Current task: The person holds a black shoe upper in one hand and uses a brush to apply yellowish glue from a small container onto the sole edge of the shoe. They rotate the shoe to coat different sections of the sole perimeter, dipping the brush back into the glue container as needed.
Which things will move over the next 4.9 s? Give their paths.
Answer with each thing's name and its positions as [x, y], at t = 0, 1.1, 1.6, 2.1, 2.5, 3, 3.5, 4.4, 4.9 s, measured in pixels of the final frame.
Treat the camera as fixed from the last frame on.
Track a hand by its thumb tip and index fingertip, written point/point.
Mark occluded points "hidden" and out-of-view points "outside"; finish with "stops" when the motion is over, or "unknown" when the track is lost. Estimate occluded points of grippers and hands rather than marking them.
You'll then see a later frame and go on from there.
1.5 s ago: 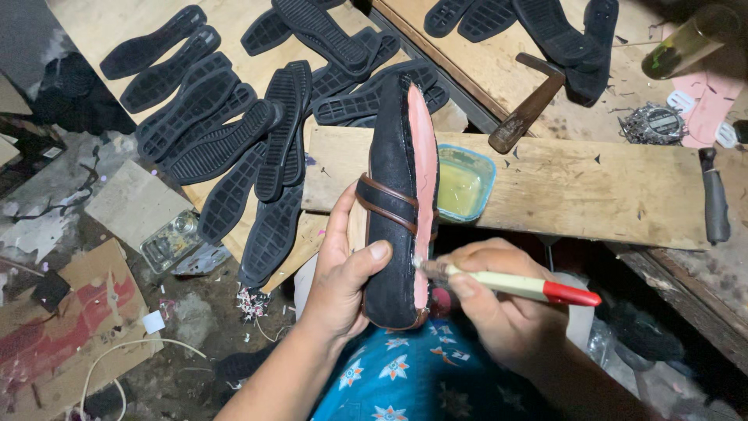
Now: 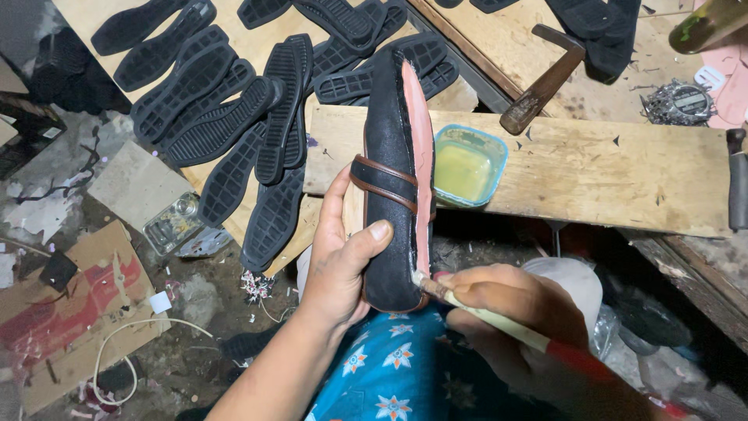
black shoe with brown trim and pink insole: [395, 181] [395, 183] [398, 188] [399, 189] [400, 192] [403, 195] [407, 197] [396, 242] [386, 261]
glue brush with cream and red handle: [508, 326] [506, 302] [518, 308] [507, 293] [506, 296] [514, 296] [511, 287] [680, 158] [531, 140]
left hand: [386, 229]/[363, 163] [382, 218]/[366, 164] [379, 210]/[383, 170] [382, 208]/[386, 169] [379, 206]/[393, 172] [375, 200]/[400, 178] [368, 199]/[407, 201] [315, 274]/[392, 203] [289, 277]/[382, 223]
right hand: [460, 319]/[462, 308] [460, 294]/[464, 270] [463, 298]/[472, 277] [460, 289]/[463, 264] [459, 293]/[461, 271] [465, 291]/[466, 275] [459, 288]/[460, 272] [638, 143]/[646, 122] [493, 189]/[524, 102]

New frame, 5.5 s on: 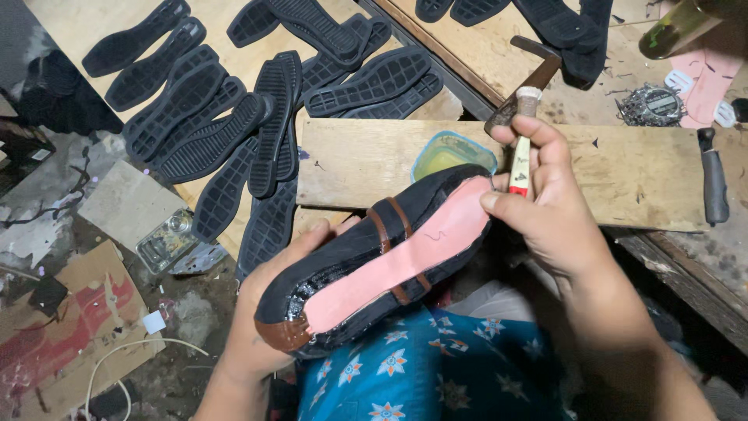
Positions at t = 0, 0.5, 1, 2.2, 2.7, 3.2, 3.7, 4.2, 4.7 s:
black shoe with brown trim and pink insole: [375, 260] [302, 221] [304, 236] [363, 227] [397, 234] [393, 236] stops
glue brush with cream and red handle: [522, 152] [524, 137] [464, 155] [544, 182] [524, 228] [539, 216] [523, 229] [508, 237] [497, 229]
left hand: [345, 293]/[332, 222] [219, 221]/[254, 187] [233, 235]/[281, 205] [353, 252]/[349, 187] [403, 277]/[383, 190] [407, 283]/[380, 195] [405, 278]/[387, 191] [402, 276]/[389, 197] [400, 271]/[391, 196]
right hand: [491, 203]/[517, 124] [489, 207]/[525, 104] [455, 169]/[462, 154] [525, 186]/[518, 178] [487, 226]/[505, 205] [502, 214]/[510, 202] [483, 227]/[495, 206] [468, 231]/[482, 207] [458, 225]/[474, 202]

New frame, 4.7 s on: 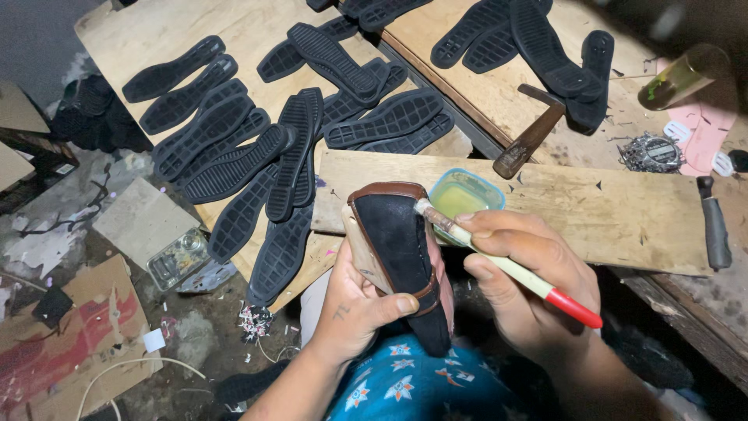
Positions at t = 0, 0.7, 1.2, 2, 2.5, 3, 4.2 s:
glue brush with cream and red handle: [507, 264] [493, 266] [490, 259] [486, 261] [489, 267] [510, 252] [501, 248]
left hand: [414, 300]/[406, 227] [407, 295]/[404, 229] [409, 296]/[395, 227] [407, 291]/[405, 233] [406, 290]/[400, 231] [410, 292]/[390, 221] [399, 282]/[389, 217]
right hand: [470, 258]/[487, 238] [462, 258]/[476, 241] [460, 252]/[474, 231] [459, 256]/[468, 236] [466, 265]/[473, 244] [473, 244]/[488, 225] [469, 241]/[479, 224]

